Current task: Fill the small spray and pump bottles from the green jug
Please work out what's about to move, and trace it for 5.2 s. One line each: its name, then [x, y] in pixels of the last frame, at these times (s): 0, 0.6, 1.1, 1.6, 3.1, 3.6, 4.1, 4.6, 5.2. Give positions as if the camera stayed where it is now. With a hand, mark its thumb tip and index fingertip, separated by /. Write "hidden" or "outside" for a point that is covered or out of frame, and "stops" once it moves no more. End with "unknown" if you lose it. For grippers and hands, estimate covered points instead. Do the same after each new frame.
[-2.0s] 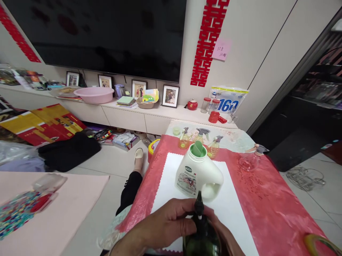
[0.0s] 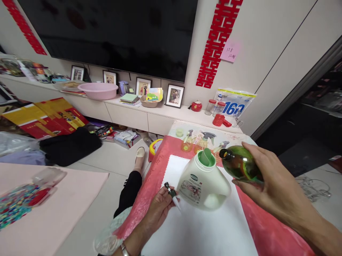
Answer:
dark green round bottle: [240, 163] [232, 156] [231, 151] [232, 148] [234, 141] [234, 138] [237, 142] [221, 189] [205, 232]
black pump head with tube: [171, 191] [171, 191] [171, 191] [170, 190] [170, 191] [170, 191] [171, 191] [163, 185] [163, 187]
left hand: [172, 194]/[173, 189] [172, 194]/[173, 189] [171, 194]/[173, 189] [171, 194]/[172, 189] [171, 195]/[172, 189] [171, 195]/[173, 189] [171, 195]/[173, 189] [166, 188]/[166, 184] [168, 193]/[166, 184]
right hand: [239, 173]/[241, 146] [238, 163]/[230, 140] [242, 157]/[226, 139] [244, 152]/[226, 137] [245, 145]/[225, 136] [242, 145]/[220, 138] [242, 151]/[221, 142] unknown

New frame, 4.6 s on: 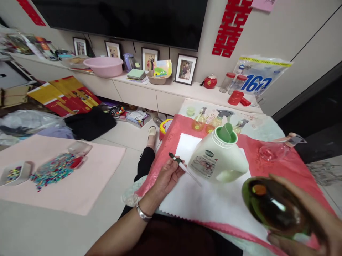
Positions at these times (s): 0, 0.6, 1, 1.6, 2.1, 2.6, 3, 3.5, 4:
dark green round bottle: [241, 166] [217, 201] [211, 199] [211, 205] [212, 207] [213, 207] [212, 206] [214, 207] [293, 218]
black pump head with tube: [176, 159] [177, 160] [195, 177] [199, 178] [202, 179] [205, 177] [206, 177] [200, 178] outside
left hand: [179, 161]/[178, 159] [182, 165]/[179, 158] [200, 186]/[198, 173] [202, 186]/[202, 174] [205, 187]/[207, 177] [207, 189]/[210, 176] [208, 192]/[210, 174] [210, 197]/[210, 177] [190, 175]/[192, 168]

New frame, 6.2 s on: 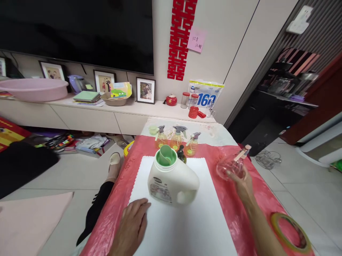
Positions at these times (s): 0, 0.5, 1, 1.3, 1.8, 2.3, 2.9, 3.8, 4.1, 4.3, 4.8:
clear pink spray bottle: [230, 168] outside outside outside [172, 255] [221, 208] [198, 152] [190, 146] [190, 145] [190, 144] [190, 140]
grey and pink trigger spray head: [245, 151] [214, 213] [156, 237] [152, 244] [82, 237] [118, 202] [127, 204] stops
left hand: [144, 214]/[151, 203] [172, 236]/[182, 215] outside/[170, 230] outside/[171, 244] [111, 245]/[120, 210] [128, 208]/[134, 193] [138, 211]/[142, 199] stops
right hand: [229, 166]/[231, 162] outside/[192, 223] outside/[159, 248] outside/[159, 238] [176, 255]/[174, 220] [215, 212]/[223, 174] [200, 162]/[196, 137] [198, 153]/[187, 133] [200, 151]/[188, 131] [200, 149]/[189, 130] [205, 141]/[187, 127]

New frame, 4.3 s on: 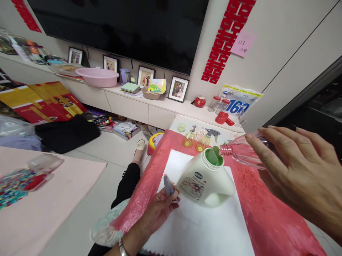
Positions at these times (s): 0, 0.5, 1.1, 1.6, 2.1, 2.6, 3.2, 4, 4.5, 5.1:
clear pink spray bottle: [246, 151] [247, 147] [253, 144] [258, 141] hidden hidden [216, 230] [202, 238] [199, 250] [194, 245]
grey and pink trigger spray head: [169, 186] [169, 187] [169, 187] [169, 187] [169, 187] [165, 184] [159, 178] [181, 198] [183, 200] [183, 193]
left hand: [174, 197]/[175, 187] [174, 196]/[175, 187] [173, 197]/[175, 187] [173, 196]/[175, 187] [175, 196]/[175, 187] [170, 191]/[171, 183] [163, 181]/[163, 177] [188, 209]/[190, 200] [187, 217]/[190, 203] [182, 211]/[185, 202]
right hand: [260, 159]/[250, 138] [269, 153]/[250, 135] [268, 152]/[245, 135] [259, 148]/[241, 140] unknown

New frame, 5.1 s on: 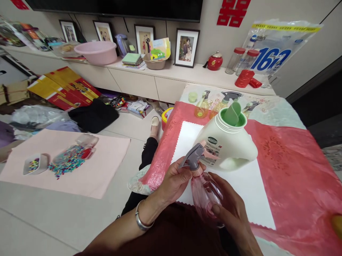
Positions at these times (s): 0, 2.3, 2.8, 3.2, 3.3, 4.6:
clear pink spray bottle: [207, 198] [275, 138] [249, 133] stops
grey and pink trigger spray head: [195, 157] [298, 122] [259, 122] stops
left hand: [194, 173]/[198, 165] [182, 160]/[188, 155] stops
right hand: [213, 203]/[212, 174] [254, 139]/[278, 126] [238, 134]/[247, 126] unknown

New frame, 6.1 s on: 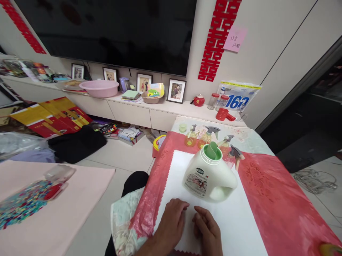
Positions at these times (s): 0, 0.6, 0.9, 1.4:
left hand: [180, 212]/[189, 208] [186, 200]/[187, 213] [186, 199]/[186, 217] [184, 201]/[180, 225]
right hand: [197, 212]/[194, 208] [200, 210]/[194, 216] [202, 210]/[195, 223] [207, 212]/[198, 237]

